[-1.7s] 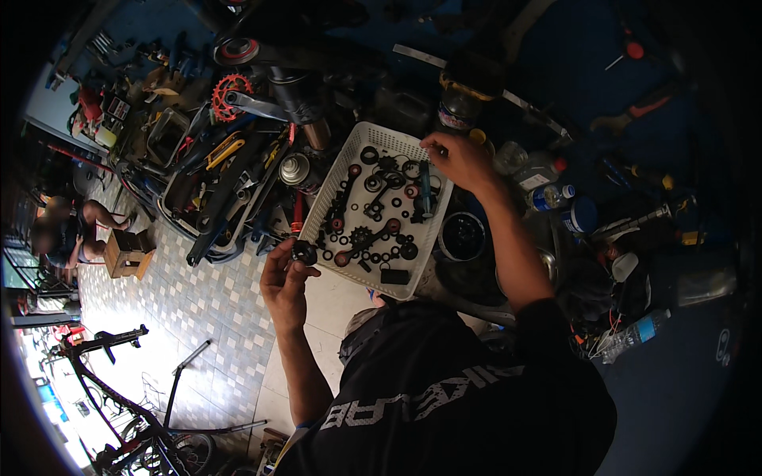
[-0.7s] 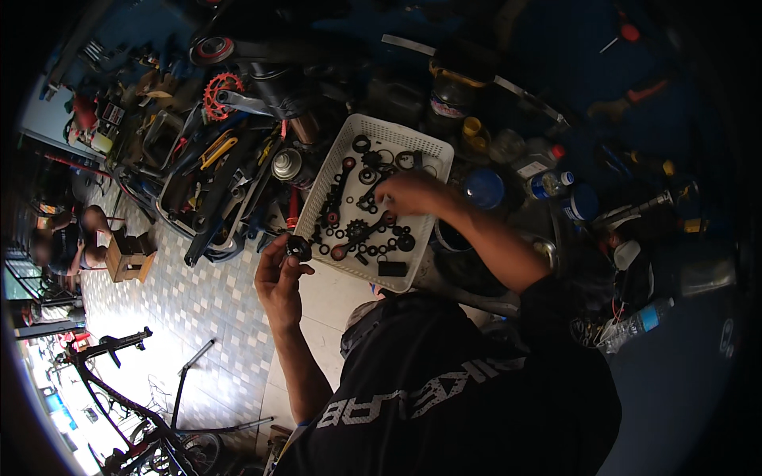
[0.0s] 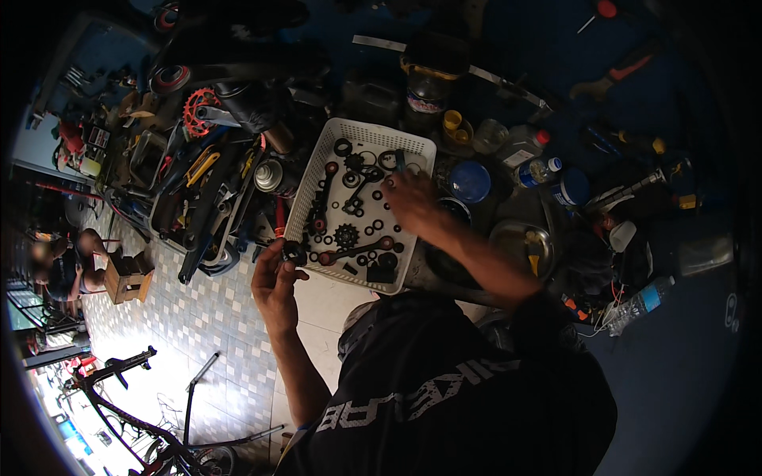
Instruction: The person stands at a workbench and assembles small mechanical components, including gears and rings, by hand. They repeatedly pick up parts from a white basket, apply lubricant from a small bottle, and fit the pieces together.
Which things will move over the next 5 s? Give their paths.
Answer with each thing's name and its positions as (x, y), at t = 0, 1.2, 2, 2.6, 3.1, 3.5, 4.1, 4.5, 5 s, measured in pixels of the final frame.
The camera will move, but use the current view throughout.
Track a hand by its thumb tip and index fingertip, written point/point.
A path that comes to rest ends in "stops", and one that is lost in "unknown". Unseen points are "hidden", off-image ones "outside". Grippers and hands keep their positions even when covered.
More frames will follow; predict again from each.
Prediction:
black notched bearing cup: (294, 252) (333, 237) (323, 247) (323, 252) (323, 252) (323, 255) (326, 242) (312, 247) (309, 252)
black threaded ring: (389, 161) (352, 219) (333, 246) (333, 253) (331, 254) (332, 256) (335, 244) (323, 248) (319, 256)
left hand: (289, 263)/(281, 241) (316, 253)/(319, 219) (327, 264)/(311, 224) (321, 274)/(313, 230) (315, 278)/(314, 230) (317, 274)/(317, 231) (293, 233)/(318, 223) (274, 227)/(307, 229) (270, 232)/(301, 233)
right hand: (397, 204)/(385, 186) (361, 248)/(344, 197) (347, 268)/(328, 234) (348, 281)/(331, 242) (347, 288)/(331, 253) (350, 285)/(339, 259) (345, 270)/(325, 228) (336, 279)/(323, 234) (329, 283)/(317, 240)

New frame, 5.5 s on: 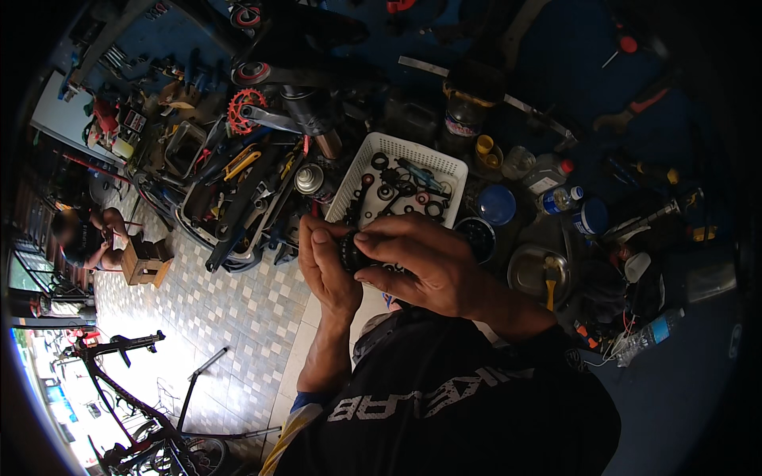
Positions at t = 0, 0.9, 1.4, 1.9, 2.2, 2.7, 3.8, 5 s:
right hand: (365, 284)/(365, 247) (366, 288)/(371, 249) (369, 279)/(373, 250) (372, 271)/(376, 234) (371, 266)/(376, 233) (369, 274)/(375, 238) (373, 287)/(366, 235) (374, 289)/(367, 248)

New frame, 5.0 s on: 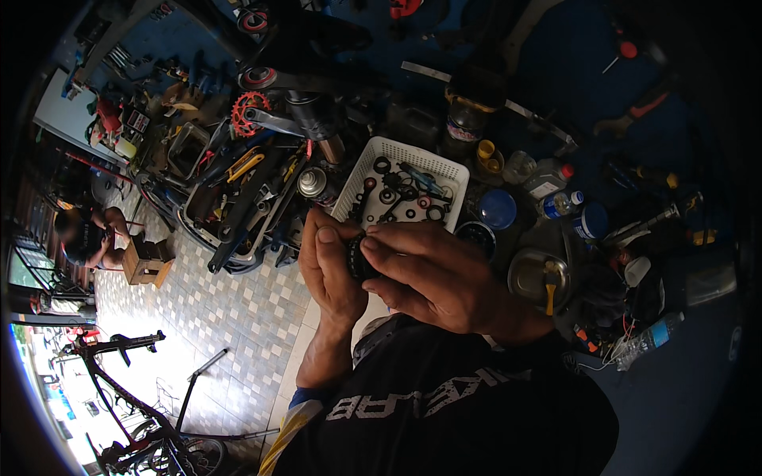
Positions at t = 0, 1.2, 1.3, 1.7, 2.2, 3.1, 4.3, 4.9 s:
black notched bearing cup: (356, 258) (362, 231) (364, 231) (364, 233) (361, 234) (354, 226) (360, 235) (368, 240)
black threaded ring: (366, 261) (374, 230) (376, 229) (377, 233) (374, 237) (358, 226) (363, 235) (369, 240)
left hand: (320, 226)/(350, 239) (338, 205)/(364, 213) (332, 203)/(363, 214) (315, 206)/(364, 203) (318, 216)/(377, 201) (313, 194)/(361, 197) (321, 206)/(357, 197) (336, 203)/(371, 188)
right hand: (375, 291)/(369, 251) (383, 269)/(392, 240) (392, 269)/(401, 243) (384, 271)/(378, 213) (378, 270)/(376, 216) (360, 263)/(358, 193) (353, 262)/(351, 202) (363, 266)/(363, 208)

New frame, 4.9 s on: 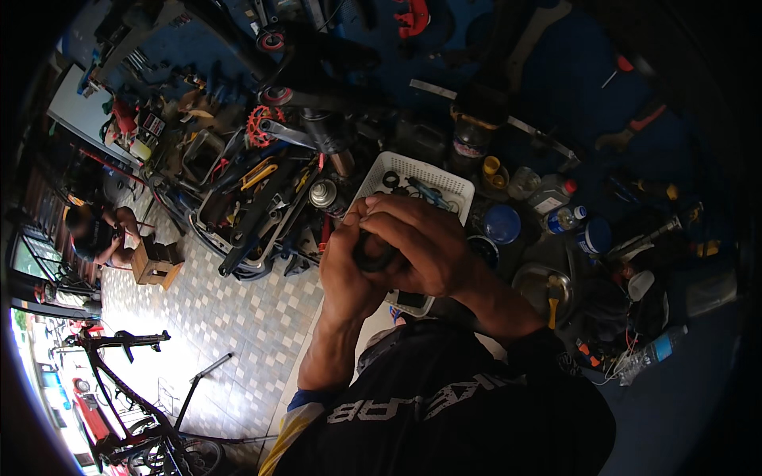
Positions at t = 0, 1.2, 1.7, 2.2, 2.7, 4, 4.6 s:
black notched bearing cup: (373, 249) (379, 244) (385, 250) (381, 240) (374, 236) (367, 227) (372, 227)
black threaded ring: (374, 249) (380, 244) (387, 250) (382, 239) (379, 236) (369, 227) (373, 227)
left hand: (344, 214)/(377, 200) (346, 214)/(385, 213) (357, 218)/(388, 226) (345, 210)/(392, 216) (344, 200)/(388, 209) (330, 198)/(375, 196) (341, 196)/(375, 201)
right hand: (367, 272)/(369, 218) (364, 263)/(370, 211) (369, 269)/(379, 219) (390, 279)/(376, 213) (387, 226)/(380, 207) (367, 262)/(362, 196) (363, 255)/(366, 198)

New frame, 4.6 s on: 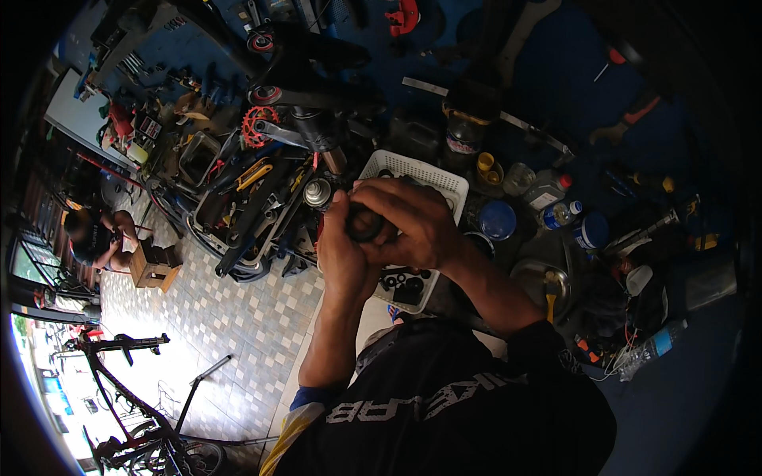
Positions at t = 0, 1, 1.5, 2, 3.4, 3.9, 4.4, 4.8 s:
left hand: (334, 192)/(367, 197) (313, 190)/(372, 192) (324, 194)/(365, 199) (323, 209)/(355, 196) (321, 209)/(360, 199) (332, 203)/(368, 199) (312, 200)/(361, 192) (306, 203)/(352, 196)
right hand: (356, 251)/(358, 194) (362, 251)/(354, 197) (366, 256)/(355, 197) (379, 226)/(368, 205) (365, 225)/(341, 211) (366, 223)/(337, 176) (366, 260)/(353, 196) (362, 258)/(346, 200)

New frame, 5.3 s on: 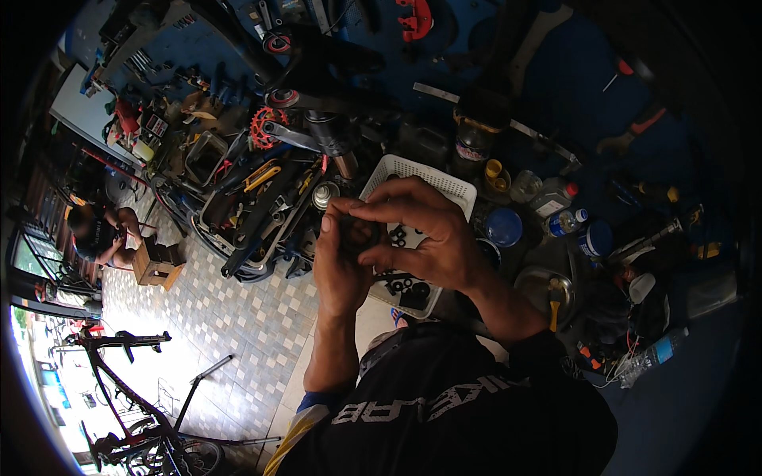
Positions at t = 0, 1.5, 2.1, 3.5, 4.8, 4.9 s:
left hand: (316, 213)/(361, 203) (318, 207)/(350, 201) (310, 204)/(342, 189) (320, 210)/(355, 211) (327, 215)/(343, 208) (326, 222)/(343, 207)
right hand: (368, 270)/(358, 213) (358, 258)/(348, 204) (355, 245)/(339, 201) (362, 242)/(352, 208) (371, 243)/(360, 201) (369, 241)/(360, 201)

